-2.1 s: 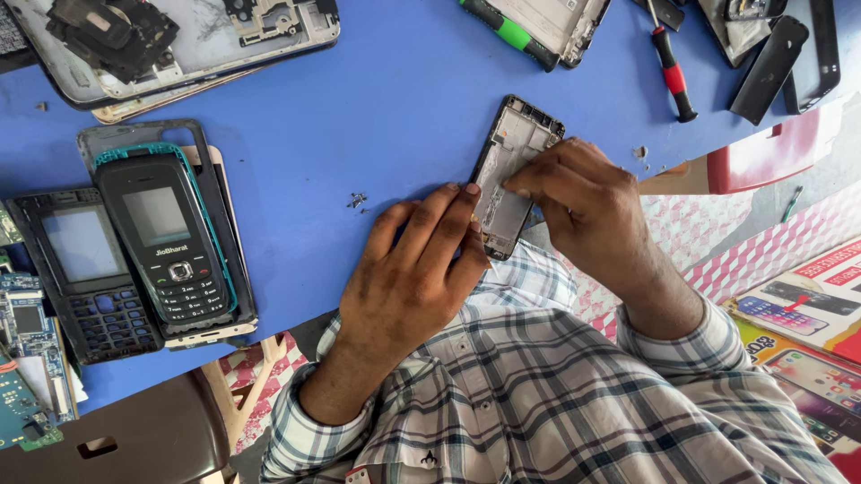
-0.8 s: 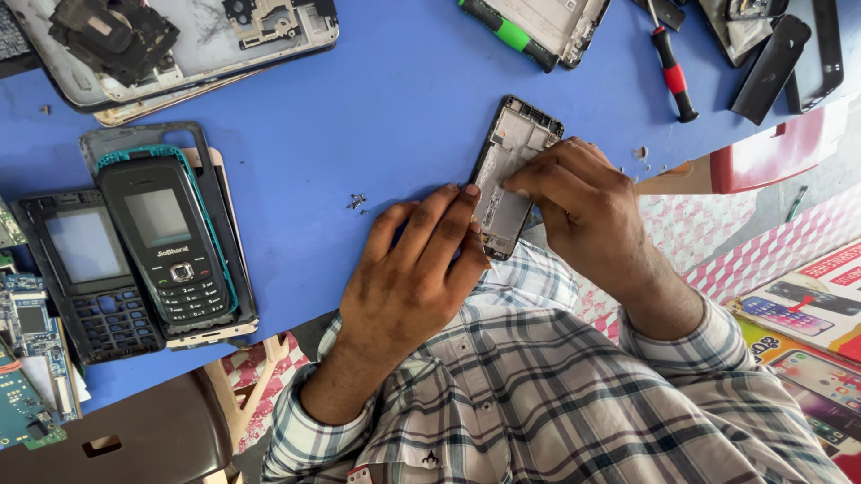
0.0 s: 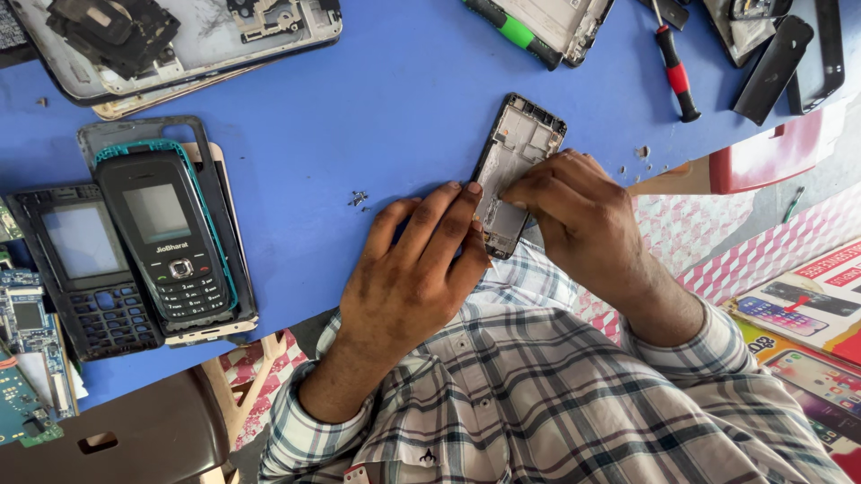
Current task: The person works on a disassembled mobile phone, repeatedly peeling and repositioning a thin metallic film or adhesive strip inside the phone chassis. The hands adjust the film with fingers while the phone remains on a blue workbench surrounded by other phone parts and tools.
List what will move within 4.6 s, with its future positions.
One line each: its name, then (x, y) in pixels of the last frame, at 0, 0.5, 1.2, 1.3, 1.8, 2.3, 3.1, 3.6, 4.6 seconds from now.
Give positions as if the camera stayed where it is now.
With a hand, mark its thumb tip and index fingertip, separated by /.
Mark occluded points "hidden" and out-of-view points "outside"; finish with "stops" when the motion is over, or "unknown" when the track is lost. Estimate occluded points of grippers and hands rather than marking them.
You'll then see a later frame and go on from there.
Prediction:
right hand: (533, 194)/(516, 195) (534, 196)/(516, 197) (536, 196)/(515, 194) (538, 194)/(515, 188) (544, 178)/(519, 171) (555, 186)/(523, 183) (624, 151)/(616, 158) (554, 189)/(550, 189) (528, 203)/(521, 199)

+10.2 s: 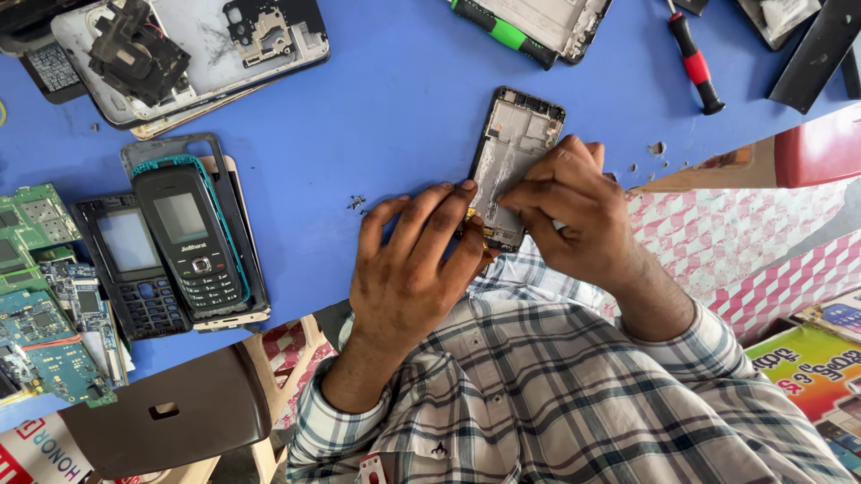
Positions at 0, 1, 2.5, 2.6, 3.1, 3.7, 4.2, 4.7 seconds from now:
right hand: (522, 203)/(509, 199) (522, 205)/(509, 202) (504, 204)/(490, 203) (508, 197)/(494, 193) (505, 207)/(490, 204) (507, 208)/(493, 205) (508, 186)/(498, 185) (513, 172)/(506, 171)

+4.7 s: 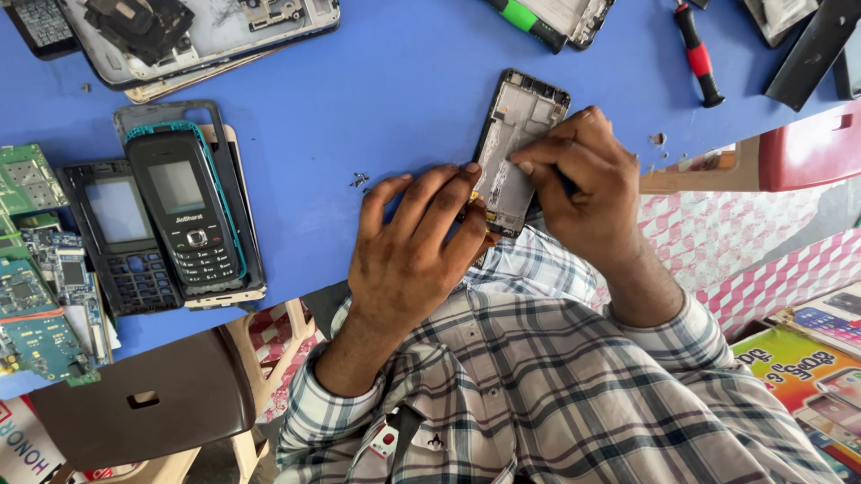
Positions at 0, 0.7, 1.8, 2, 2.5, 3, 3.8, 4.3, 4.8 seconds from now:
left hand: (485, 220)/(470, 214) (485, 217)/(469, 207) (483, 206)/(467, 200) (486, 205)/(467, 199) (482, 203)/(467, 207) (480, 204)/(467, 206) (489, 214)/(465, 210) stops
right hand: (528, 157)/(522, 154) (531, 159)/(518, 153) (529, 177)/(512, 171) (518, 185)/(509, 179) (521, 177)/(508, 167) (523, 189)/(509, 178) (515, 197)/(506, 187) (516, 196)/(506, 195) (514, 196)/(503, 187)

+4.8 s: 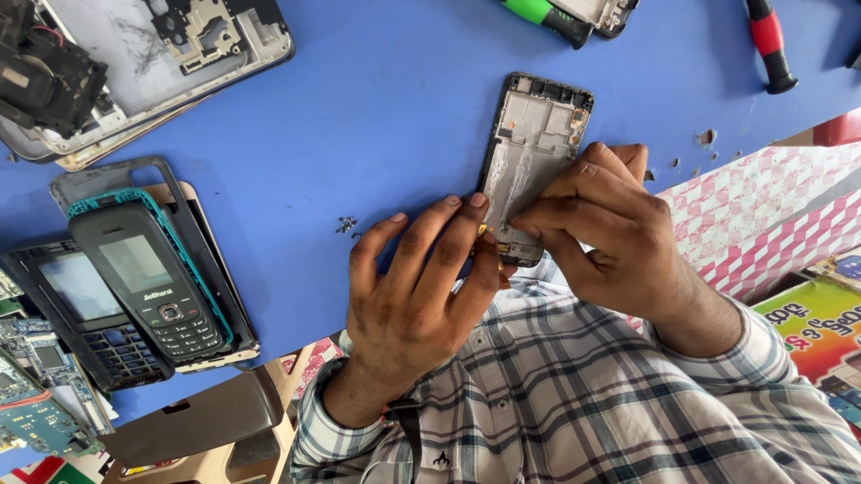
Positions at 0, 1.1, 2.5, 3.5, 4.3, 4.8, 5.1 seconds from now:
right hand: (532, 224)/(520, 221) (536, 203)/(528, 202) (531, 215)/(519, 211) (533, 222)/(523, 219) (536, 221)/(526, 213) (529, 224)/(517, 218) (533, 220)/(519, 211)

